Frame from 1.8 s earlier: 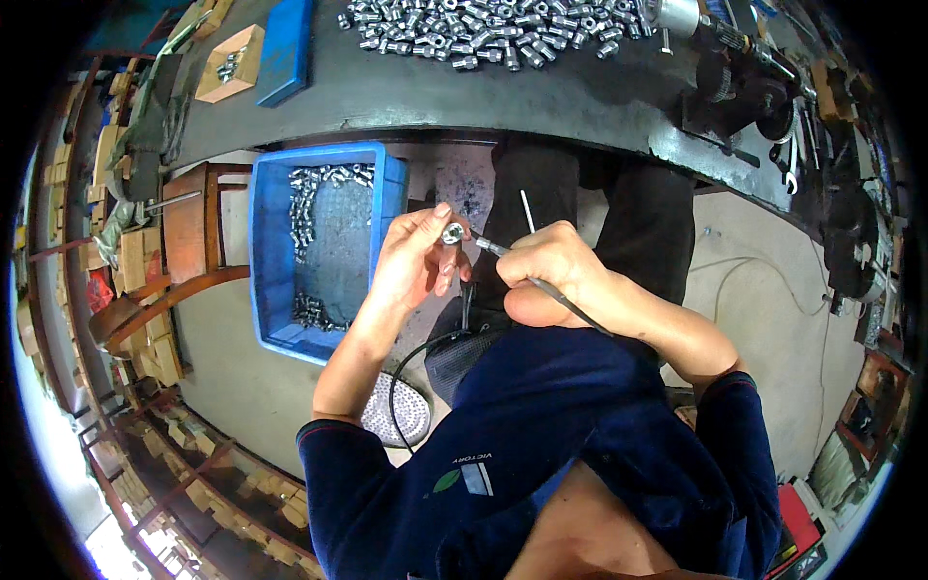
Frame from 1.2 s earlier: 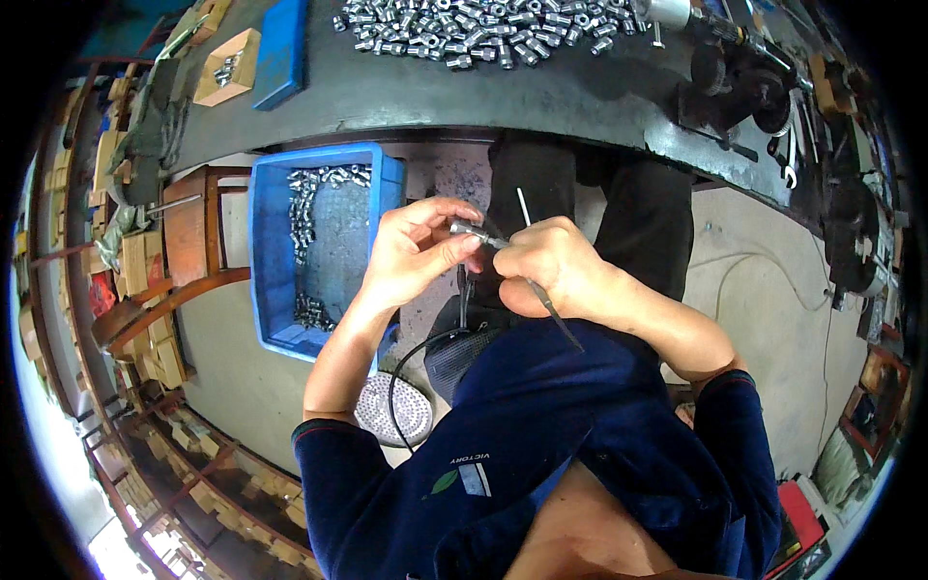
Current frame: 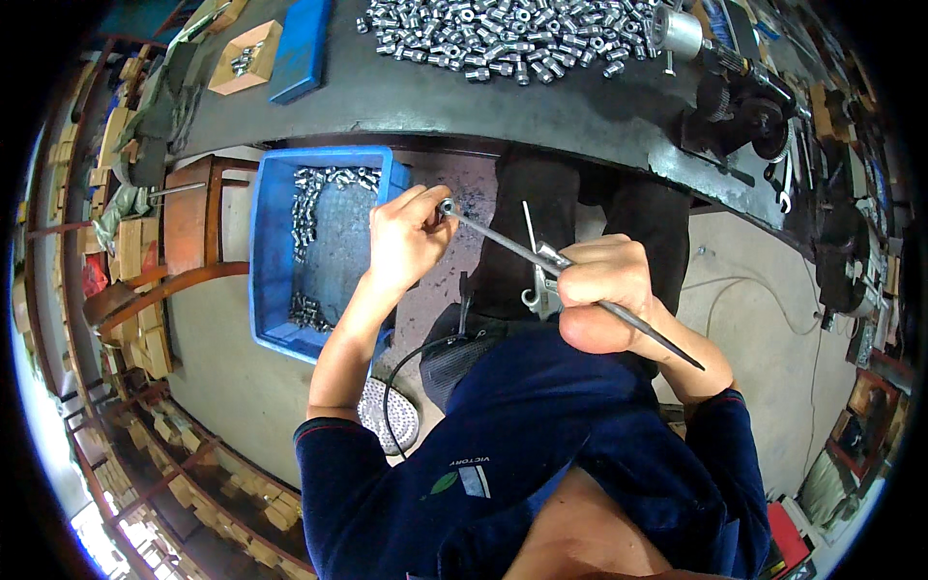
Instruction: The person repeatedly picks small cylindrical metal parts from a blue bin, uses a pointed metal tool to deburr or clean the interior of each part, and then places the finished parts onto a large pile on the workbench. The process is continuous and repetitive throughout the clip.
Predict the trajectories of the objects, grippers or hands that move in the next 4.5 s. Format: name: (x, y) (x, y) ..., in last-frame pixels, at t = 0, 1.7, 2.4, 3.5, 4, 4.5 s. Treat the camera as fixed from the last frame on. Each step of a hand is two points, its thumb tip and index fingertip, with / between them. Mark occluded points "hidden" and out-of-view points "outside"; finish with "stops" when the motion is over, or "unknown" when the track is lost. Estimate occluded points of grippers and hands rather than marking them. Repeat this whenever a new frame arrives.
long thin metal file: (580, 287) (611, 240) (597, 250) (595, 262) (566, 300) (547, 294)
short metal plug gauge: (552, 255) (595, 208) (591, 222) (584, 232) (518, 258) (507, 255)
small cylindrical metal fitting: (445, 209) (449, 36) hidden hidden hidden hidden
small cylindrical metal fitting: hidden hidden hidden (301, 231) (476, 241) (482, 243)
left hand: (449, 218)/(447, 195) (455, 50)/(442, 29) (304, 268)/(298, 260) (309, 237)/(305, 226) (458, 211)/(484, 245) (494, 241)/(494, 235)
right hand: (564, 336)/(602, 300) (586, 277)/(622, 266) (581, 266)/(617, 275) (580, 284)/(605, 286) (539, 309)/(565, 297) (523, 310)/(540, 296)

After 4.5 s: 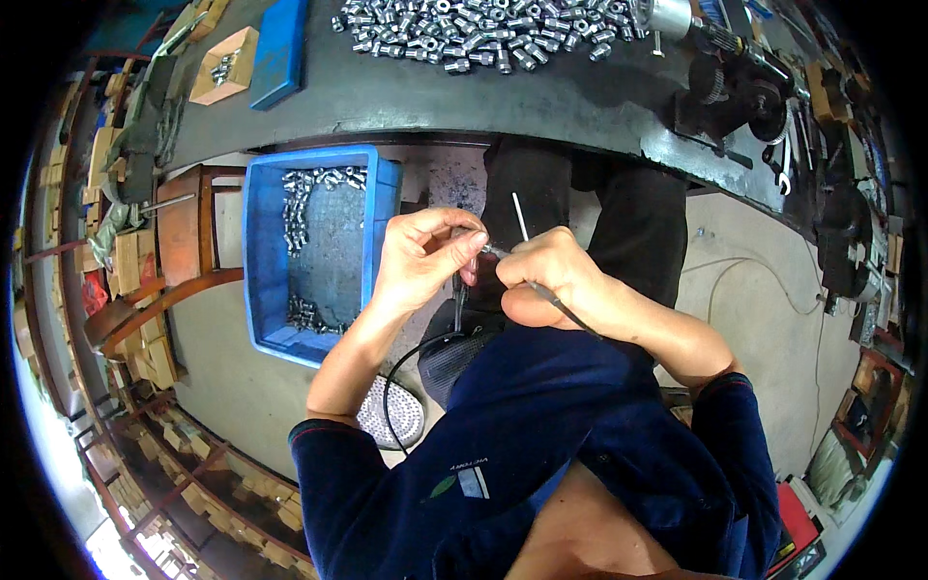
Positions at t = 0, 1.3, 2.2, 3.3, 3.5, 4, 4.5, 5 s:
long thin metal file: (539, 290) (579, 250) (566, 276) (552, 252) (570, 246) (607, 256) (589, 255) (579, 251)
short metal plug gauge: (496, 251) (515, 236) (525, 243) (506, 213) (526, 206) (591, 226) (576, 227) (568, 225)
small cylindrical metal fitting: (470, 241) (491, 225) (499, 224) (482, 207) (475, 194) hidden hidden hidden
left hand: (481, 238)/(482, 231) (509, 240)/(510, 224) (517, 231)/(523, 227) (491, 222)/(493, 198) (476, 198)/(478, 178) outside (303, 258)/(294, 248) (304, 250)/(296, 250)
right hand: (515, 307)/(532, 292) (543, 283)/(568, 275) (537, 288)/(557, 285) (517, 272)/(555, 252) (536, 269)/(580, 249) (589, 292)/(618, 287) (580, 279)/(607, 281) (574, 263)/(594, 275)

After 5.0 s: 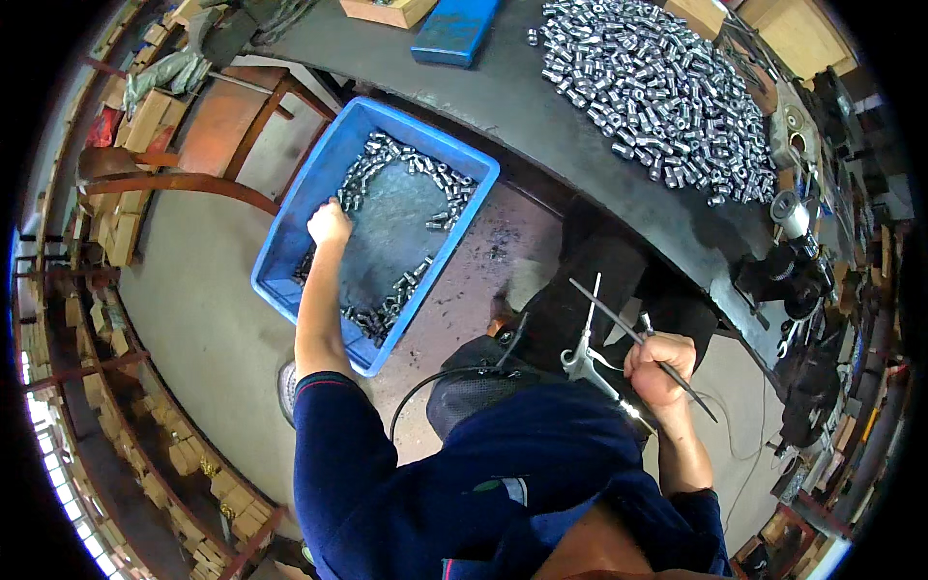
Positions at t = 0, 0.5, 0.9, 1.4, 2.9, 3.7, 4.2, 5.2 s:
long thin metal file: (647, 347) (638, 355) (630, 363) (612, 364) (656, 352) (614, 305) (659, 349) (672, 330)
short metal plug gauge: (647, 323) (635, 328) (615, 326) (593, 319) (647, 319) (595, 266) (644, 306) (662, 293)
small cylindrical metal fitting: hidden (380, 194) (556, 272) (575, 298) (530, 237) (546, 271) (535, 245) (585, 97)
left hand: (341, 214)/(333, 209) (371, 191)/(377, 185) (554, 242)/(562, 269) (594, 290)/(579, 307) (528, 241)/(541, 223) (546, 275)/(558, 256) (533, 254)/(544, 234) (591, 109)/(584, 89)
right hand: (639, 354)/(650, 370) (627, 366)/(646, 374) (609, 381)/(635, 373) (594, 372)/(613, 366) (642, 381)/(661, 366) (587, 319)/(609, 311) (642, 370)/(656, 357) (656, 340)/(662, 348)

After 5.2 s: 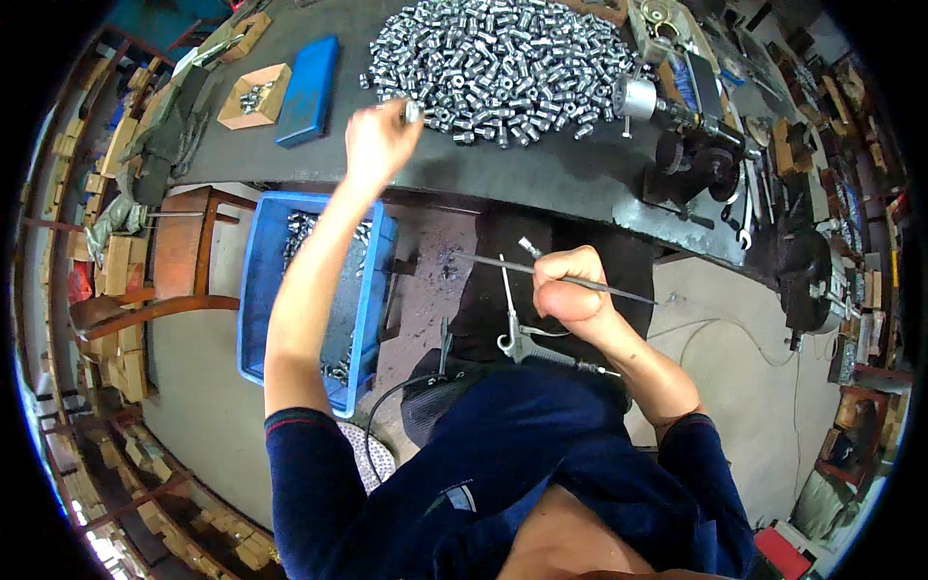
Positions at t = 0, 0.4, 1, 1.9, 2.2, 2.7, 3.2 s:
long thin metal file: (558, 277) (555, 265) (525, 303) (544, 285) stops
short metal plug gauge: (529, 248) (529, 237) (520, 270) stops
left hand: (420, 119)/(409, 105) (474, 171)/(476, 163) (497, 273)/(495, 266) (509, 270)/(518, 268) (429, 252)/(435, 248) (307, 274)/(303, 269) (309, 268)/(308, 262)
right hand: (538, 295)/(560, 299) (544, 283)/(561, 291) (566, 289)/(583, 286) (534, 308)/(548, 317) (544, 304)/(561, 309) (542, 302)/(554, 310) (538, 311)/(555, 314)

